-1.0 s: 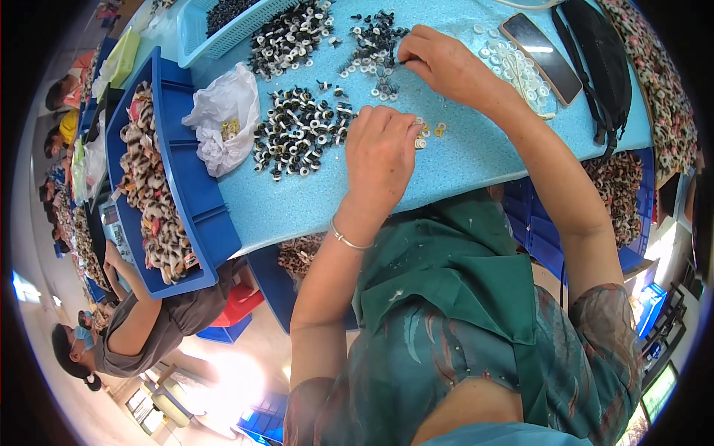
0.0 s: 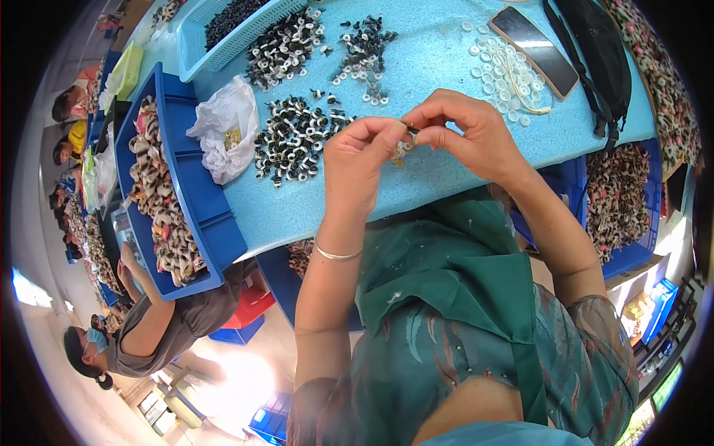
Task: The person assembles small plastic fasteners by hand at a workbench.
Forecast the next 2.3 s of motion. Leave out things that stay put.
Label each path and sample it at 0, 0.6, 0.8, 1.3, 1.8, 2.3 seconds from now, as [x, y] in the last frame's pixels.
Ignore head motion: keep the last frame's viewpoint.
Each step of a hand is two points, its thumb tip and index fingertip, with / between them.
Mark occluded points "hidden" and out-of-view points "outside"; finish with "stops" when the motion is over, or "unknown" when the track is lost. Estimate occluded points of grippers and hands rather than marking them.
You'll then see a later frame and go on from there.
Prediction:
small black plastic fastener pin: [412, 130] [419, 129] [418, 121] [401, 103] [401, 101] [403, 95]
left hand: [400, 126]/[402, 125] [382, 98]/[383, 91] [382, 97]/[384, 91] [396, 102]/[392, 97] [394, 104]/[388, 99] [390, 105]/[391, 95]
right hand: [420, 137]/[415, 123] [424, 133]/[429, 124] [421, 125]/[425, 115] [407, 112]/[411, 103] [405, 111]/[407, 99] [407, 102]/[407, 88]

